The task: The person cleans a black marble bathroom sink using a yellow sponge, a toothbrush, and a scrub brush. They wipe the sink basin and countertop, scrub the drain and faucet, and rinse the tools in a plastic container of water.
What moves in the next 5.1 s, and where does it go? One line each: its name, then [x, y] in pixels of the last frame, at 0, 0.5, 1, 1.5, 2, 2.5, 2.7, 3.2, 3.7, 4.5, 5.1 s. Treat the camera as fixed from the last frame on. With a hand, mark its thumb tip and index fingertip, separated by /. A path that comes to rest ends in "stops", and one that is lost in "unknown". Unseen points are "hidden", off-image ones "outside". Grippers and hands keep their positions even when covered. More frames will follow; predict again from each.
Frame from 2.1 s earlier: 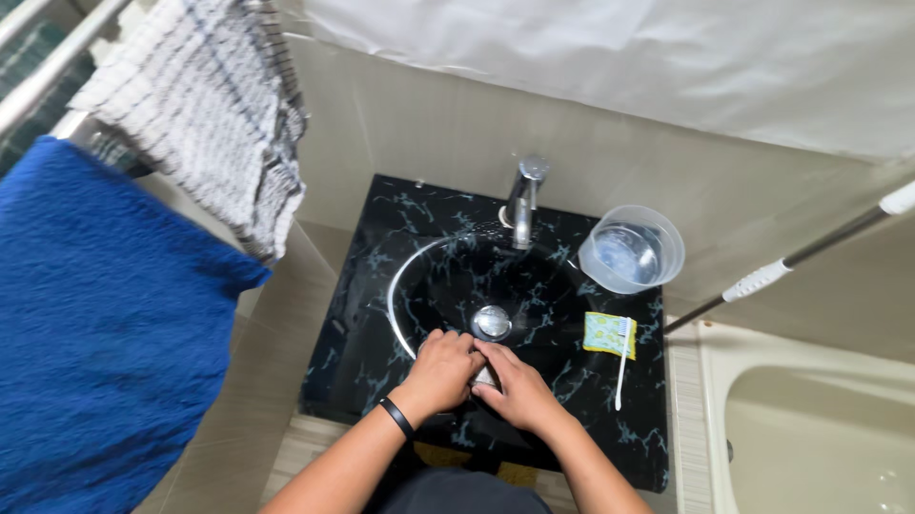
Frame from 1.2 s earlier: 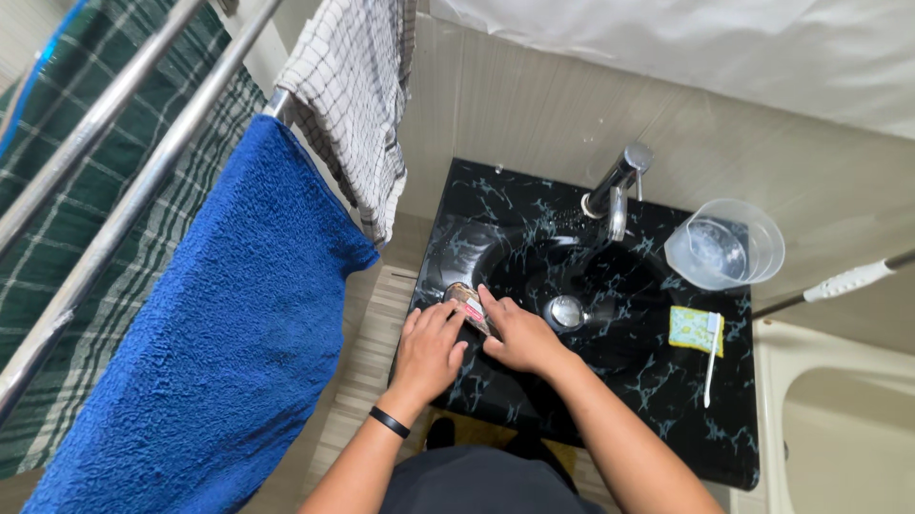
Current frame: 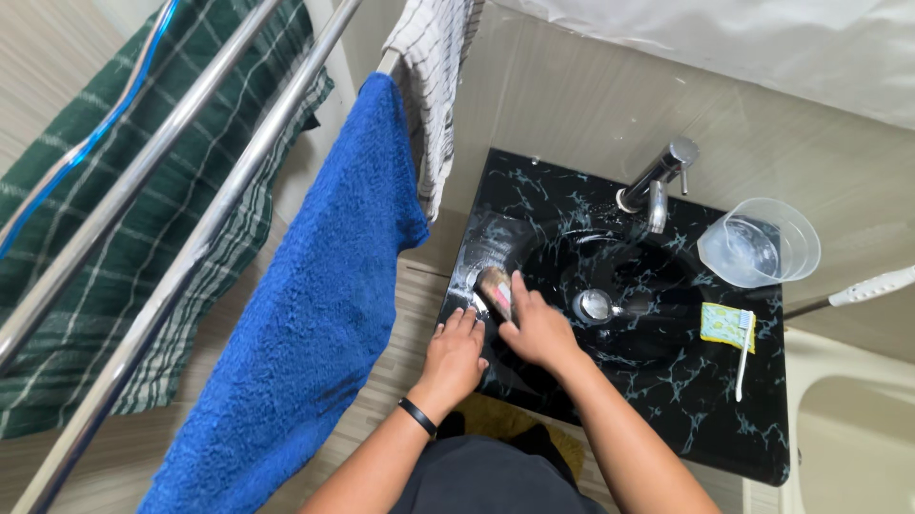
wooden scrub brush with pink label: [499, 293] [486, 302] [476, 288] [475, 269] [503, 237] [534, 213] [536, 212] [524, 201] [545, 190] [578, 195] [565, 193]
left hand: [483, 365]/[480, 322] [482, 365]/[475, 322] [483, 364]/[473, 320] [482, 361]/[472, 318] [504, 342]/[492, 292] [515, 310]/[506, 255] [521, 300]/[513, 246] [521, 289]/[511, 238] [522, 276]/[518, 227] [526, 273]/[523, 226] [525, 269]/[522, 223]
right hand: [505, 326]/[519, 267] [495, 334]/[506, 275] [484, 318]/[495, 265] [480, 300]/[496, 250] [505, 265]/[525, 217] [530, 238]/[553, 194] [535, 238]/[560, 193] [524, 229]/[545, 182] [537, 219]/[567, 175] [567, 221]/[599, 180] [554, 214]/[584, 177]

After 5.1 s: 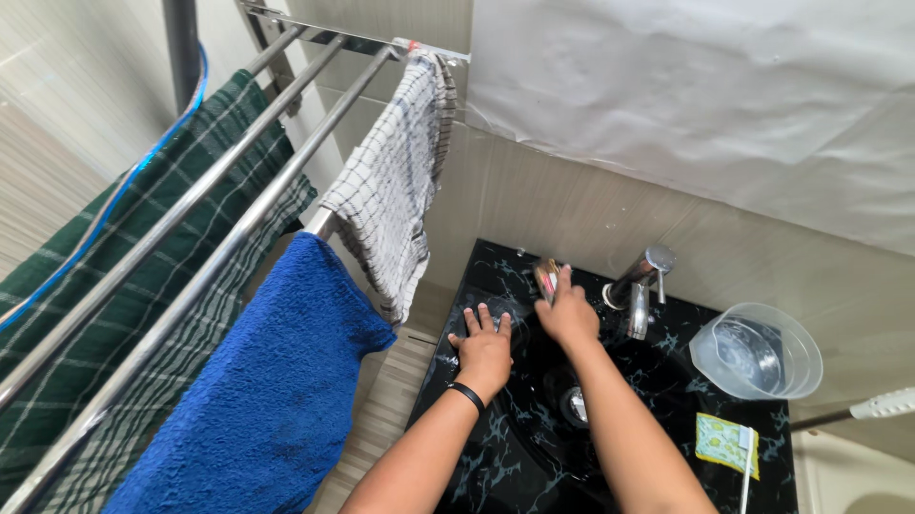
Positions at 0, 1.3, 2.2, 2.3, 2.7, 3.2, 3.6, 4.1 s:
wooden scrub brush with pink label: [549, 281] [529, 266] [502, 250] [490, 248] [501, 252] [552, 264] [482, 263] [549, 278]
left hand: [509, 362]/[505, 314] [516, 358]/[517, 305] [503, 365]/[496, 328] stops
right hand: [538, 304]/[568, 265] [527, 290]/[547, 247] [503, 275]/[514, 230] [492, 272]/[503, 227] [501, 274]/[518, 233] [545, 287]/[571, 248] [479, 286]/[496, 244] [540, 301]/[566, 261]

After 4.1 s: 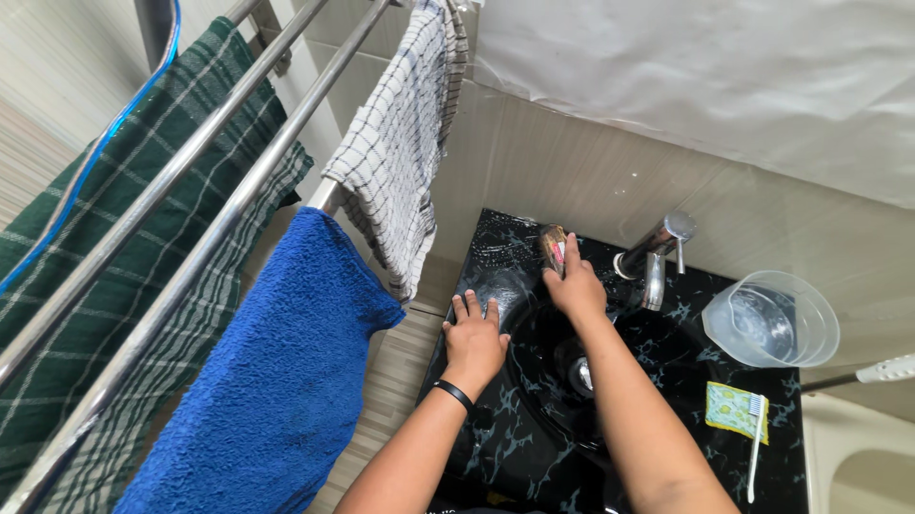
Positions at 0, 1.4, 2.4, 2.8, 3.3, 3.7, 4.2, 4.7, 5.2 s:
wooden scrub brush with pink label: [555, 250] [549, 300] [576, 264] [522, 303] [504, 292] [506, 270] [499, 263] [487, 274] [455, 308]
left hand: [506, 339]/[492, 298] [507, 338]/[494, 296] [503, 340]/[492, 301] [501, 344]/[492, 304] [497, 350]/[484, 309] [493, 355]/[478, 314] [487, 367]/[475, 324] [482, 385]/[470, 339] [484, 402]/[467, 356]
right hand: [544, 274]/[572, 232] [543, 328]/[571, 282] [568, 290]/[597, 246] [523, 332]/[540, 281] [509, 324]/[521, 271] [506, 302]/[521, 250] [498, 294]/[515, 243] [486, 302]/[503, 253] [462, 336]/[466, 282]

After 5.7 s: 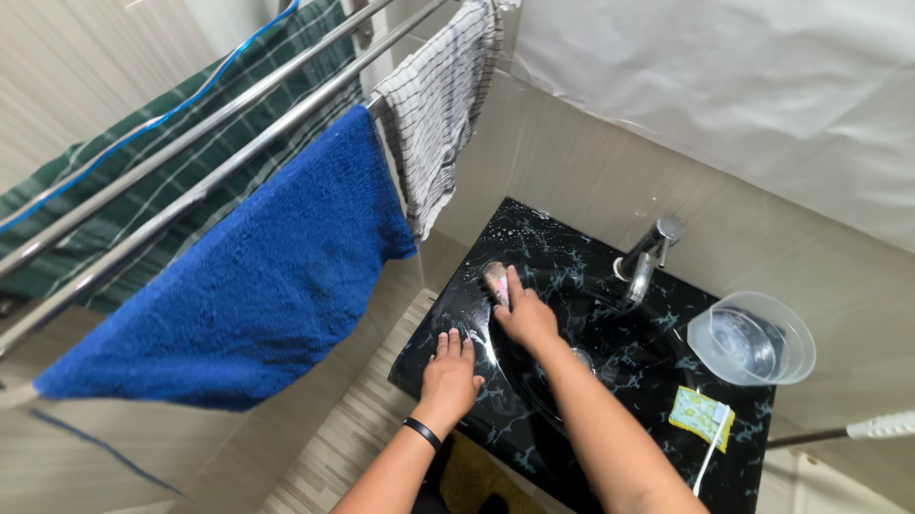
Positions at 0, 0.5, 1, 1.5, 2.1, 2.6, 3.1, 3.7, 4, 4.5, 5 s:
wooden scrub brush with pink label: [497, 286] [501, 308] [475, 304] [472, 297] [460, 317] [460, 321] [459, 320] [461, 309] [461, 325] stops
left hand: [481, 380]/[467, 338] [485, 385]/[475, 339] [477, 387]/[472, 341] [477, 381]/[472, 341] [470, 392]/[463, 349] [464, 399]/[461, 351] [463, 398]/[459, 350] [462, 395]/[458, 353] [460, 401]/[459, 354] stops
right hand: [497, 312]/[513, 266] [502, 335]/[516, 286] [477, 330]/[489, 280] [476, 327]/[489, 278] [464, 341]/[475, 291] [461, 348]/[474, 297] [460, 348]/[474, 296] [461, 339]/[477, 290] [460, 352]/[476, 301] [459, 348]/[476, 297] [461, 355]/[474, 304]

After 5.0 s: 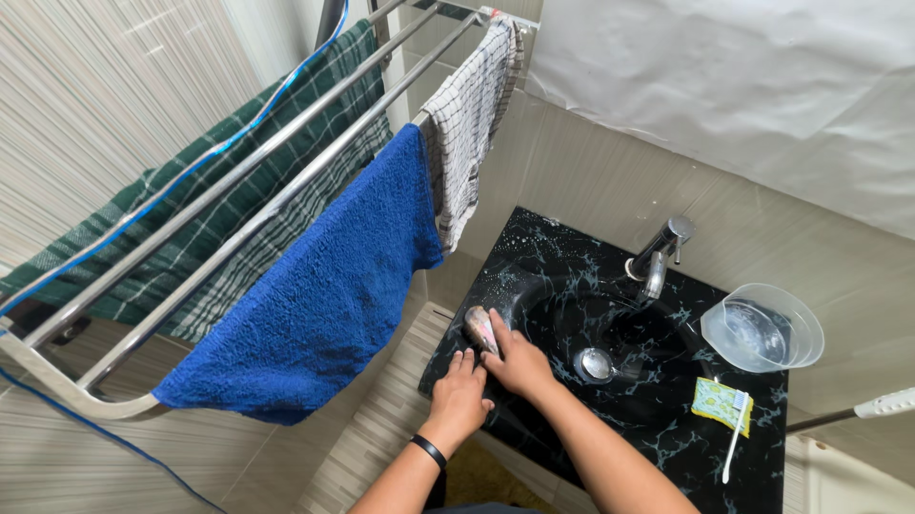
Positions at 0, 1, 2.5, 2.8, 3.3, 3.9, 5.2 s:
wooden scrub brush with pink label: [482, 330] [478, 338] [466, 334] [470, 334] [475, 335] [468, 336] [475, 309]
left hand: [489, 405]/[483, 359] [489, 409]/[480, 364] [489, 413]/[479, 371] [487, 416]/[479, 380] [473, 405]/[463, 370] [476, 403]/[465, 369] [477, 394]/[464, 357]
right hand: [486, 359]/[494, 308] [485, 366]/[490, 313] [473, 362]/[477, 310] [475, 362]/[482, 310] [481, 363]/[486, 311] [474, 364]/[479, 312] [476, 335]/[488, 287]

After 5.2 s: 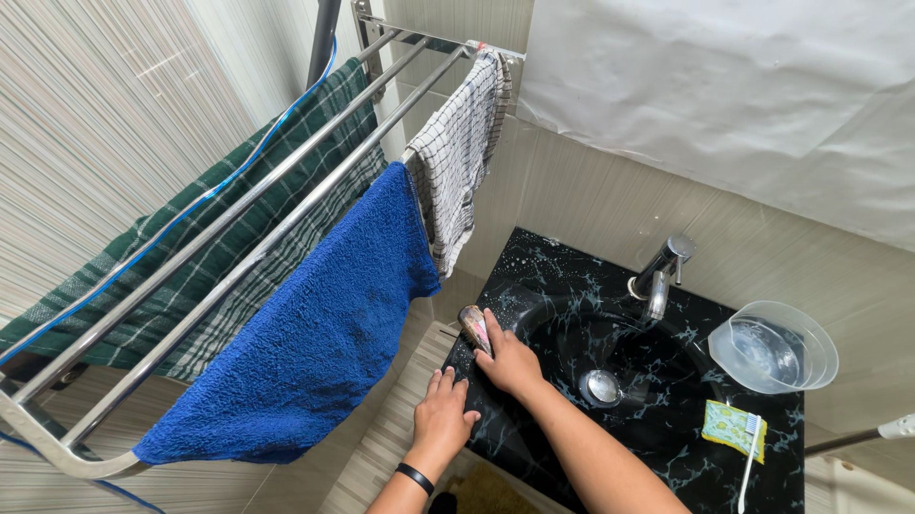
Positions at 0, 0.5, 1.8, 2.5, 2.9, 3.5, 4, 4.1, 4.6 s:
wooden scrub brush with pink label: [476, 330] [481, 324] [483, 315] [485, 315] [489, 316] [481, 341] [477, 351] [473, 347] [469, 345]
right hand: [477, 356]/[489, 307] [481, 349]/[494, 302] [484, 339]/[498, 294] [486, 339]/[498, 293] [491, 340]/[502, 294] [483, 369]/[494, 320] [479, 380]/[490, 329] [476, 374]/[487, 323] [474, 373]/[482, 322]

